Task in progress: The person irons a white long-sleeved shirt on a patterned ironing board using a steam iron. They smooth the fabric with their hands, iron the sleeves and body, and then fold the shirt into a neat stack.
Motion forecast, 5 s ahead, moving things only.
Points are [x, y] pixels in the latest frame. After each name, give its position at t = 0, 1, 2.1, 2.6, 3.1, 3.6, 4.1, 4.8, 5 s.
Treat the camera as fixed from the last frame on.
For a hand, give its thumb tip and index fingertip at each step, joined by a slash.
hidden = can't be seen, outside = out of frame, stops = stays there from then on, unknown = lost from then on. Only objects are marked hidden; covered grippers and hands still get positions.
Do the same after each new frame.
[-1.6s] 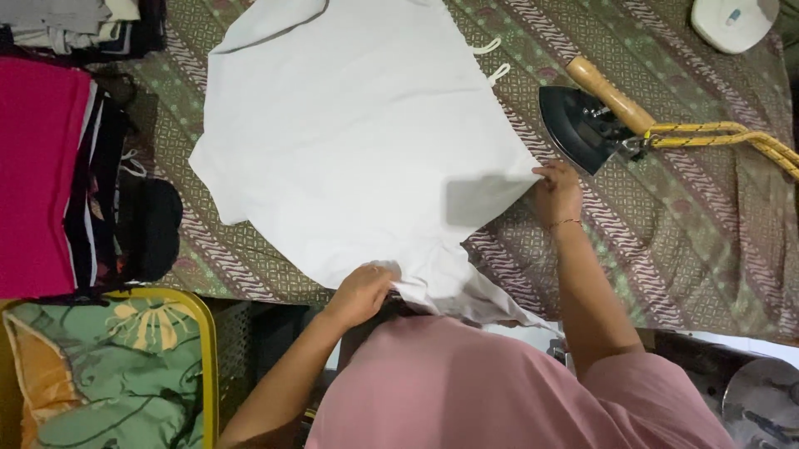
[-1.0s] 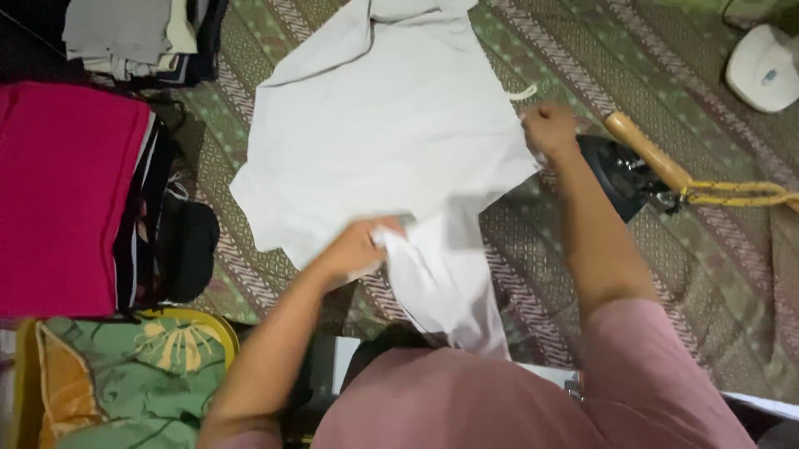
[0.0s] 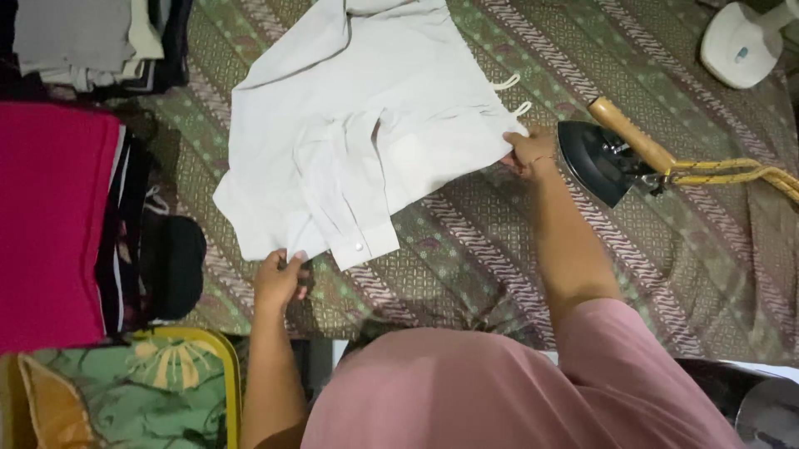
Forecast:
white long-sleeved shirt: [362, 128] [387, 197] [397, 195] [399, 194] [397, 195] [402, 194] [396, 198] [429, 192] [436, 190]
left hand: [299, 256]/[291, 257] [320, 288]/[316, 281] [337, 242]/[352, 239] [344, 219]/[345, 227] [336, 235]/[339, 246] [322, 272]/[309, 262] [282, 286]/[249, 281] [373, 232]/[379, 229] [368, 227]/[378, 226]
right hand: [510, 137]/[522, 136] [395, 298]/[402, 289] [552, 239]/[570, 218] [576, 230]/[592, 208] [497, 211]/[503, 193] [455, 197]/[457, 172] [392, 277]/[388, 247] [548, 256]/[577, 238] [558, 249]/[576, 230]

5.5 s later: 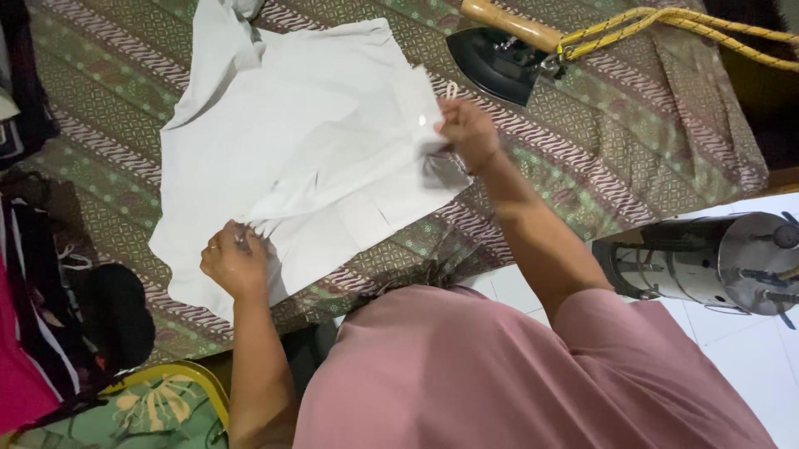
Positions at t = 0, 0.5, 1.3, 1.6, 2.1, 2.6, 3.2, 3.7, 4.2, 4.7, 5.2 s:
white long-sleeved shirt: [306, 156] [311, 160] [307, 178] [296, 189] [297, 190] [294, 201] [306, 183] [302, 185] [299, 185] [310, 181] [297, 179]
left hand: [248, 232]/[236, 225] [249, 235]/[250, 224] [300, 252]/[298, 233] [318, 270]/[309, 239] [317, 271]/[306, 254] [252, 235]/[252, 247] [246, 219]/[234, 206] [271, 231]/[259, 209] [229, 263]/[195, 256] [189, 251]/[178, 251] [203, 303]/[213, 334]
right hand: [434, 133]/[440, 103] [458, 135]/[458, 123] [518, 170]/[496, 154] [506, 178]/[490, 165] [463, 115]/[468, 116] [390, 38]/[381, 22] [450, 203]/[451, 187] [447, 187]/[461, 157] [413, 175]/[419, 151] [461, 170]/[476, 174] [449, 182]/[466, 183]

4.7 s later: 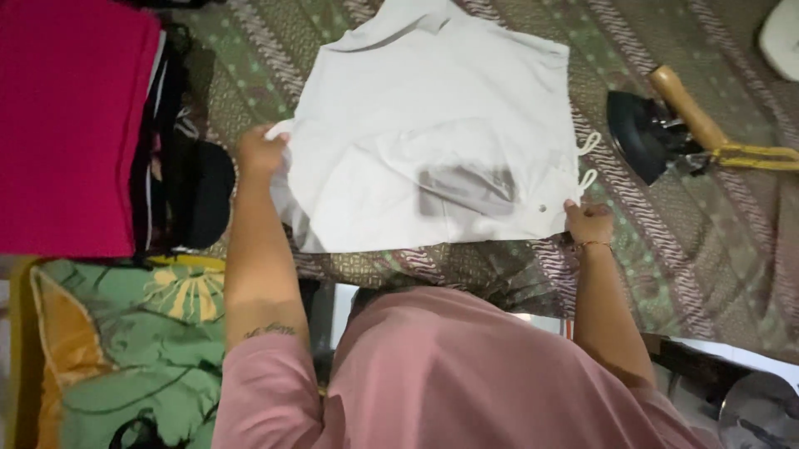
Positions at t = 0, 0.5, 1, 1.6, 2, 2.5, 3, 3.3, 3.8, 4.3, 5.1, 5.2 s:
white long-sleeved shirt: [431, 137] [431, 130] [417, 129] [428, 126] [427, 131] [433, 135] [440, 137] [436, 139] [433, 110] [427, 106] [440, 101] [442, 126]
left hand: [288, 137]/[277, 131] [291, 194]/[276, 225] [281, 200]/[262, 203] [299, 206]/[285, 206] [301, 207]/[285, 210] [316, 220]/[298, 219] [303, 133]/[272, 119] [317, 126]/[294, 115] [327, 57]/[304, 53] [335, 26]/[329, 24] [328, 64]/[322, 75] [331, 112]/[334, 109]
right hand: [568, 205]/[578, 216] [558, 212]/[569, 220] [547, 218]/[562, 223] [545, 222]/[555, 218] [544, 223]/[562, 215] [568, 222]/[577, 216] [512, 201]/[531, 180] [475, 197]/[498, 172] [535, 114]/[547, 94] [575, 39]/[574, 36] [600, 95]/[603, 92] [590, 135]/[593, 125]

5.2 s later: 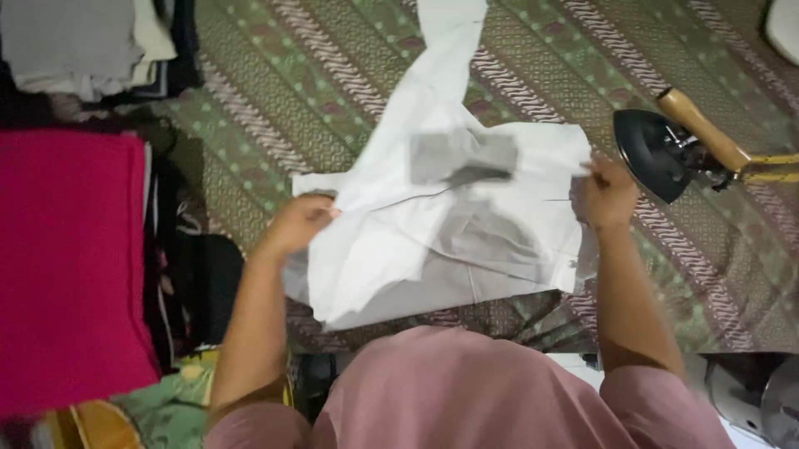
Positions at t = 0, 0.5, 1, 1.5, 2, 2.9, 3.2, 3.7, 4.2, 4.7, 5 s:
white long-sleeved shirt: [443, 212] [442, 225] [440, 210] [428, 204] [432, 193] [439, 157] [435, 174] [442, 205] stops
black steam iron with wooden handle: [665, 148] [665, 148] [665, 148] [665, 148] [665, 148] [665, 148] [665, 148] [665, 148] [667, 155] [662, 165] [666, 190]
left hand: [332, 217]/[334, 211] [308, 213]/[291, 187] [301, 183]/[300, 178] [289, 174]/[293, 170] [358, 139]/[350, 152] [421, 253]/[408, 214] [437, 224]/[419, 196] [491, 242]/[464, 208] [462, 270]/[432, 254] [339, 319]/[316, 322] [333, 293]/[329, 309]
right hand: [590, 176]/[591, 166] [536, 146]/[539, 135] [471, 147]/[478, 122] [464, 64]/[473, 31] [535, 120]/[552, 103] [562, 222]/[576, 200] [574, 225]/[579, 213] [531, 255]/[553, 217] [698, 151]/[713, 134] [669, 142]/[680, 129] [686, 176]/[692, 162]

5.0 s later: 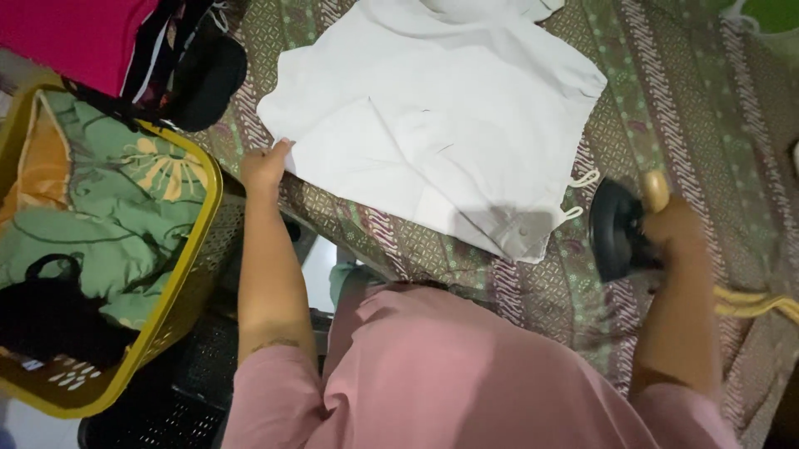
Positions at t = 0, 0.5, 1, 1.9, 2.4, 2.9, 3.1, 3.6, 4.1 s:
black steam iron with wooden handle: [627, 228] [592, 255] [428, 211] [337, 188] [344, 189] [449, 230] [414, 211] [438, 234] [494, 279]
left hand: [286, 141]/[275, 160] [290, 145]/[276, 149] [286, 158]/[282, 152] [223, 155]/[222, 141] [223, 111]/[228, 107] [288, 138]/[284, 125] [285, 136]/[279, 121] [293, 143]/[288, 129] [333, 151]/[330, 138]
right hand: [649, 219]/[663, 212] [619, 259]/[635, 254] [437, 198]/[446, 183] [328, 175]/[329, 166] [327, 165]/[332, 160] [455, 211]/[459, 203] [400, 191]/[402, 186] [424, 213]/[426, 212] [509, 273]/[514, 256]

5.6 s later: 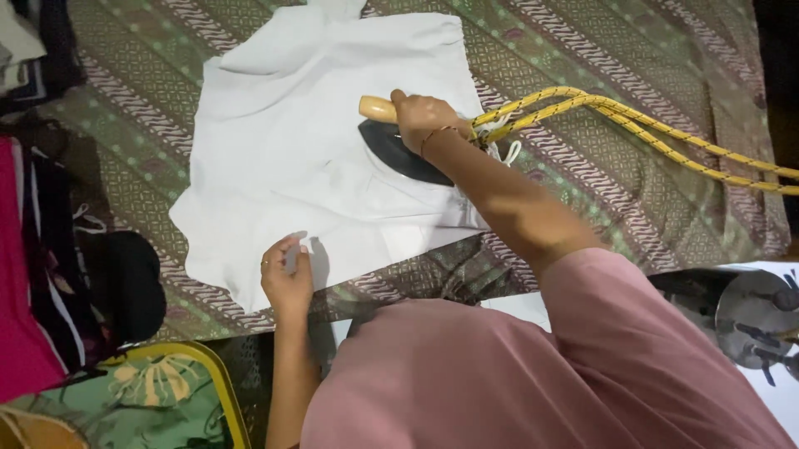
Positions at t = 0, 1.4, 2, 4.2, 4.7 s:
white long-sleeved shirt: [331, 152] [331, 152] [331, 152] [331, 152] [412, 176]
black steam iron with wooden handle: [409, 143] [392, 222] [444, 199] [691, 170] [691, 170]
left hand: [304, 250]/[297, 243] [267, 270]/[263, 259] [324, 235]/[315, 226] unknown
right hand: [407, 118]/[402, 108] [378, 191]/[366, 187] [428, 169]/[424, 163] [525, 221]/[554, 209] [544, 207]/[562, 201]

